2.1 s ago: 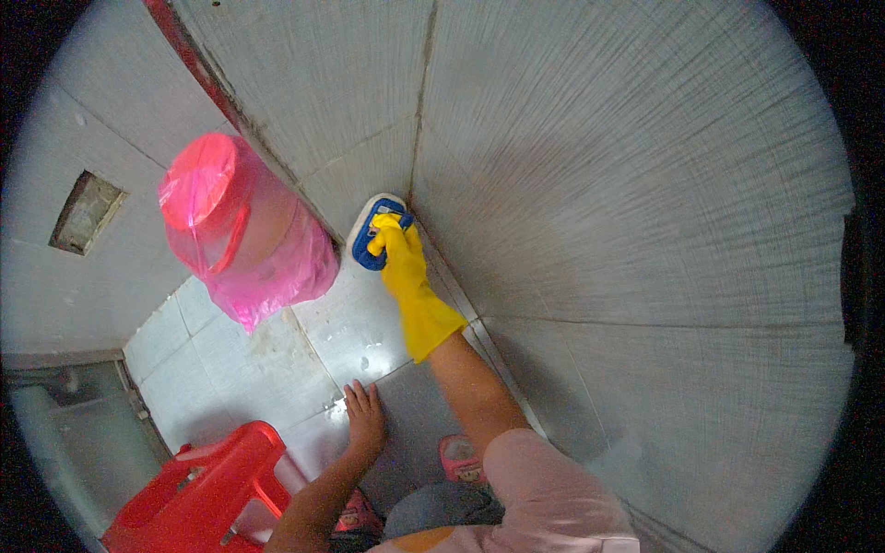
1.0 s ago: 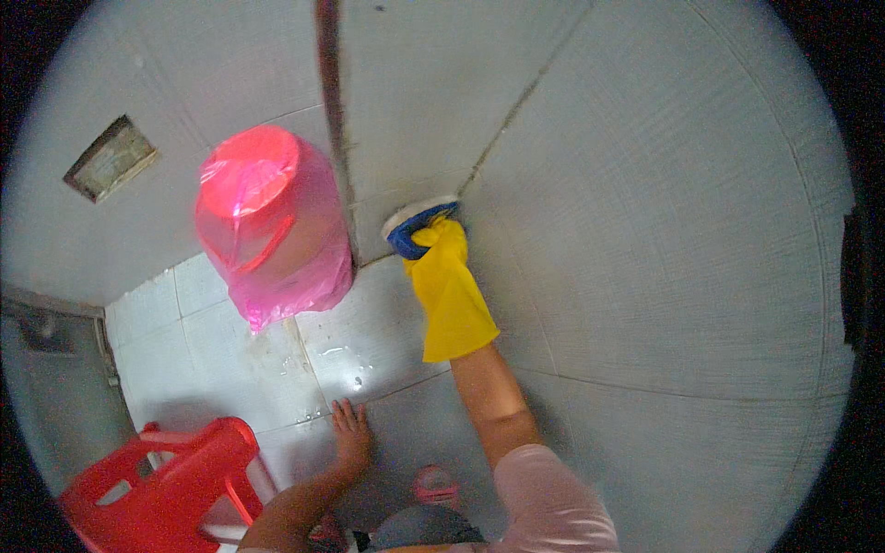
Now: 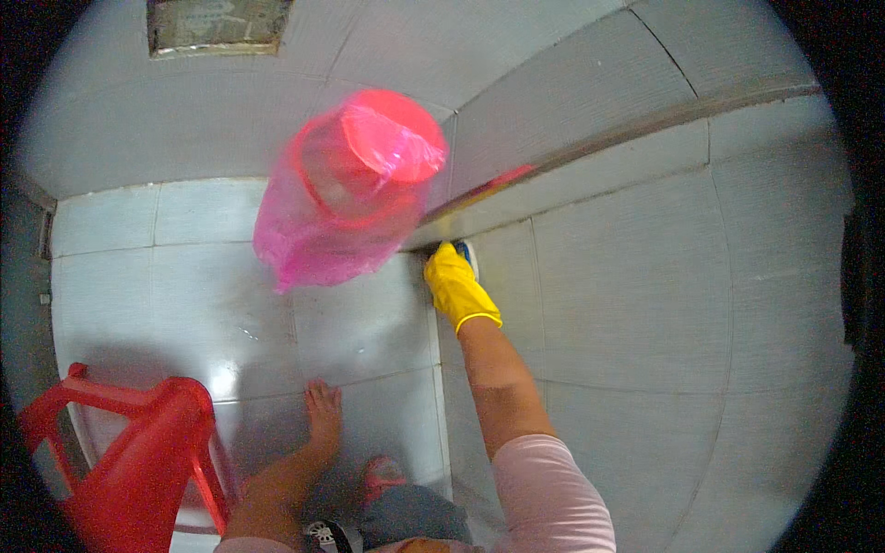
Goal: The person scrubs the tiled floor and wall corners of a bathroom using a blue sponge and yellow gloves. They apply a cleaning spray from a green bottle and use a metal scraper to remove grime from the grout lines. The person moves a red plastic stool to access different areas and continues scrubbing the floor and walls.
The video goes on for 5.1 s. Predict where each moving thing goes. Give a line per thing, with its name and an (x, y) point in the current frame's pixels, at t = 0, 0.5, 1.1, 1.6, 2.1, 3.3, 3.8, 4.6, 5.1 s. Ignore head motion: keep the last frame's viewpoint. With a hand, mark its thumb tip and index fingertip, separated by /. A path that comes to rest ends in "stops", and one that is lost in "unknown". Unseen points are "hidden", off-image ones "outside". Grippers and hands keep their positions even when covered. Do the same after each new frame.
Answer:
blue scrub brush: (460, 260) (471, 262) (491, 245) (452, 265) (446, 313) (428, 273) (429, 262) (440, 310) (434, 264)
left hand: (332, 409)/(333, 388) (329, 412)/(332, 391) (444, 451)/(443, 440) (478, 490)/(479, 481) (478, 489)/(478, 481) (475, 482)/(472, 475) (473, 477)/(471, 468) (481, 496)/(476, 484) (476, 490)/(467, 487)
right hand: (442, 250)/(449, 255) (452, 254)/(460, 254) (459, 245)/(473, 241) (425, 272)/(429, 268) (414, 297)/(421, 292) (404, 270)/(411, 264) (400, 282)/(404, 273) (419, 332)/(419, 315) (405, 264)/(414, 262)

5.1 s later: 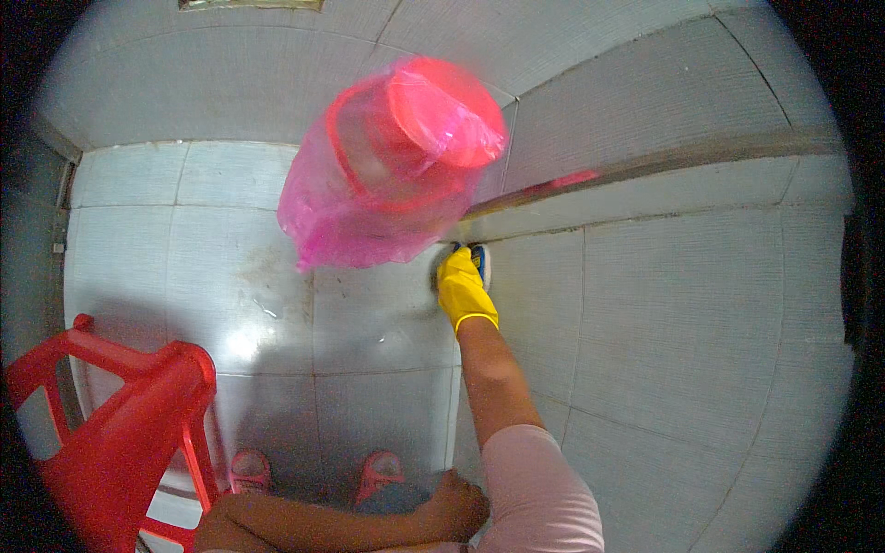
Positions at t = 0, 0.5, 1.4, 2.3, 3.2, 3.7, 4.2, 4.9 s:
blue scrub brush: (476, 264) (440, 300) (446, 263) (384, 389) (383, 398) stops
left hand: (473, 513)/(465, 508) (477, 518)/(474, 511) (477, 528)/(474, 522) (500, 531)/(497, 521) unknown
right hand: (445, 259)/(455, 259) (439, 282)/(439, 282) (441, 244)/(452, 249) (388, 367)/(395, 355) unknown

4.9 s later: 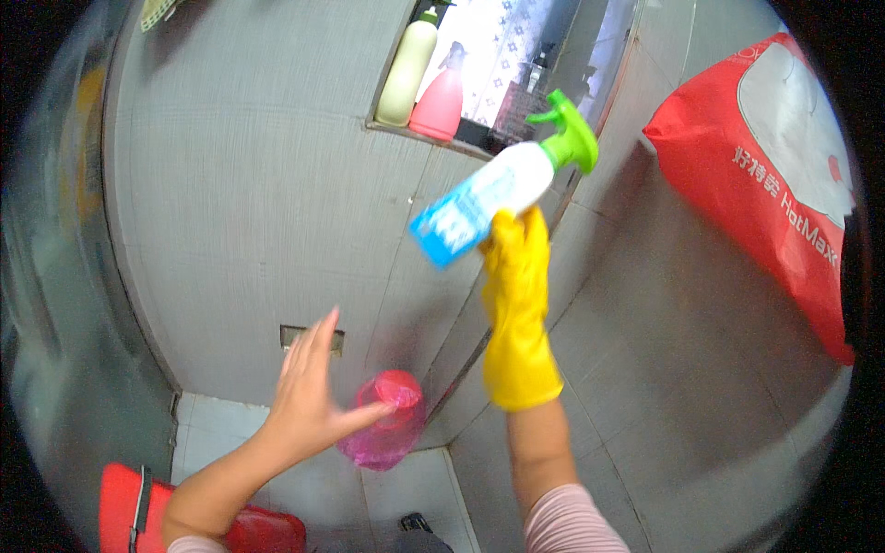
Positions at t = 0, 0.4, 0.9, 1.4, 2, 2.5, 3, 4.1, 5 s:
spray bottle with green trigger: (498, 191) (481, 430) (464, 527) (452, 514) (462, 511) (443, 516) (450, 514) (460, 506) (372, 491)
left hand: (375, 412)/(336, 327) (463, 482)/(445, 448) outside/(431, 537) outside outside outside outside outside/(421, 552) (403, 504)/(366, 478)
right hand: (498, 217)/(510, 194) (483, 452)/(513, 395) (467, 506)/(471, 490) (450, 488)/(451, 481) (447, 486)/(448, 481) (434, 489)/(434, 484) (449, 490)/(453, 482) (462, 491)/(473, 476) (454, 488)/(456, 462)

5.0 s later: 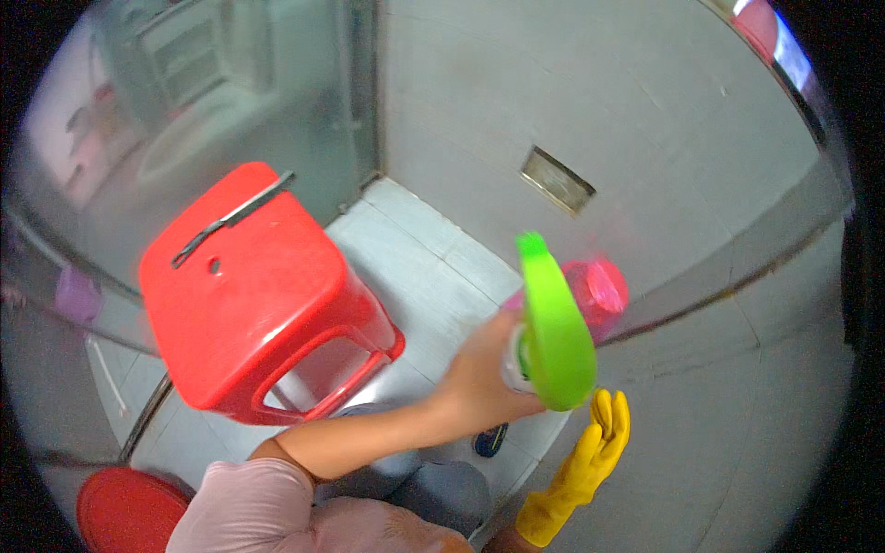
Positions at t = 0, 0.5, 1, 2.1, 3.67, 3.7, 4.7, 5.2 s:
spray bottle with green trigger: (532, 350) (202, 229) (206, 234) (206, 234) hidden hidden hidden hidden
thin black crevice brush: (231, 218) (231, 218) (256, 209) (532, 390) (561, 419) (568, 412) (563, 420) (573, 402)
left hand: (547, 393)/(541, 330) (228, 262)/(202, 214) (198, 254)/(195, 225) (493, 411)/(487, 416) (414, 398)/(422, 365) (416, 399)/(424, 366) (410, 402)/(425, 367) (415, 397)/(427, 368)
right hand: (594, 425)/(620, 401) (564, 389)/(565, 371) (529, 386)/(531, 371) (505, 402)/(492, 390) (550, 429)/(540, 433) (555, 428)/(545, 431) (558, 430)/(544, 430) (569, 407)/(559, 401)

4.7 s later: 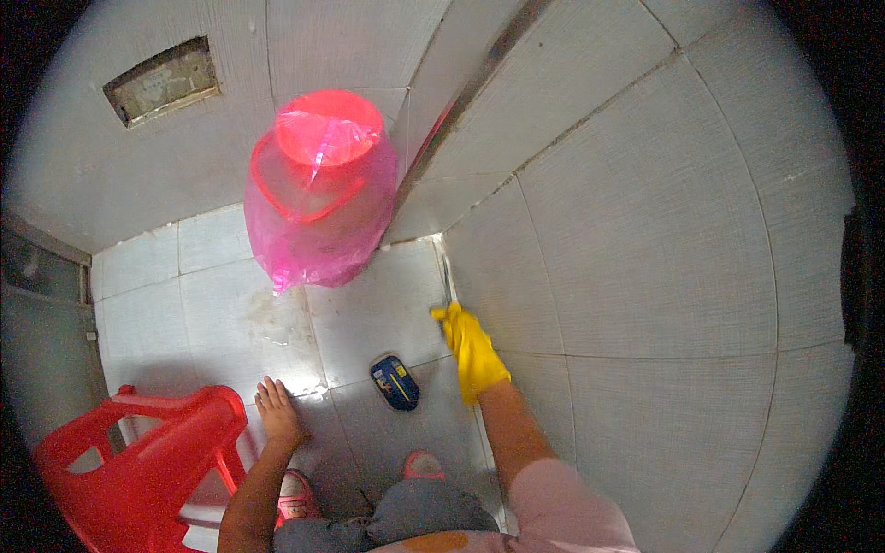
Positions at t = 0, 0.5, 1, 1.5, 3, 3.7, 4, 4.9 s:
thin black crevice brush: (449, 290) (442, 263) (419, 259) (395, 267) (433, 273) (484, 217) (456, 230) (462, 226)
left hand: (304, 421)/(276, 382) (302, 411)/(281, 377) (297, 411)/(277, 382) (300, 407)/(282, 378) (295, 408)/(279, 380) (298, 408)/(283, 379) (297, 405)/(285, 375) (312, 426)/(287, 376)
right hand: (454, 307)/(440, 319) (441, 275)/(426, 277) (404, 267)/(389, 268) (378, 275)/(368, 281) (430, 282)/(427, 289) (496, 226)/(494, 217) (474, 227)/(481, 229) (478, 226)/(485, 228)

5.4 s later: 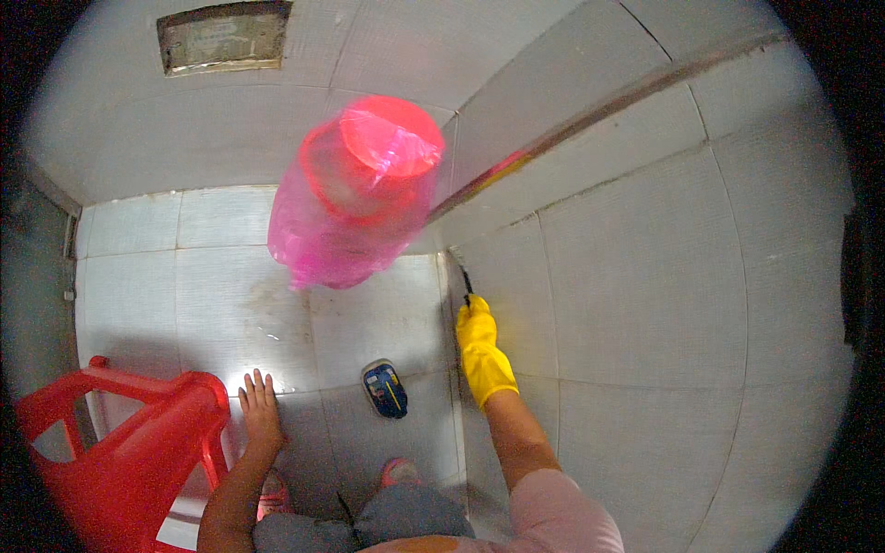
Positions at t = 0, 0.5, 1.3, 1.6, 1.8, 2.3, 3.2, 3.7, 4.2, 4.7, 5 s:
thin black crevice brush: (467, 286) (508, 263) (456, 243) (464, 246) (438, 244) (464, 257) (438, 249) (452, 266) (442, 281) (382, 291) (381, 280)
right hand: (463, 305)/(469, 296) (487, 299)/(489, 286) (435, 278)/(432, 261) (436, 272)/(432, 257) (421, 274)/(416, 257) (442, 285)/(435, 273) (407, 284)/(401, 270) (437, 286)/(432, 281) (437, 301)/(441, 296) (398, 312)/(402, 302) (396, 311)/(399, 296)

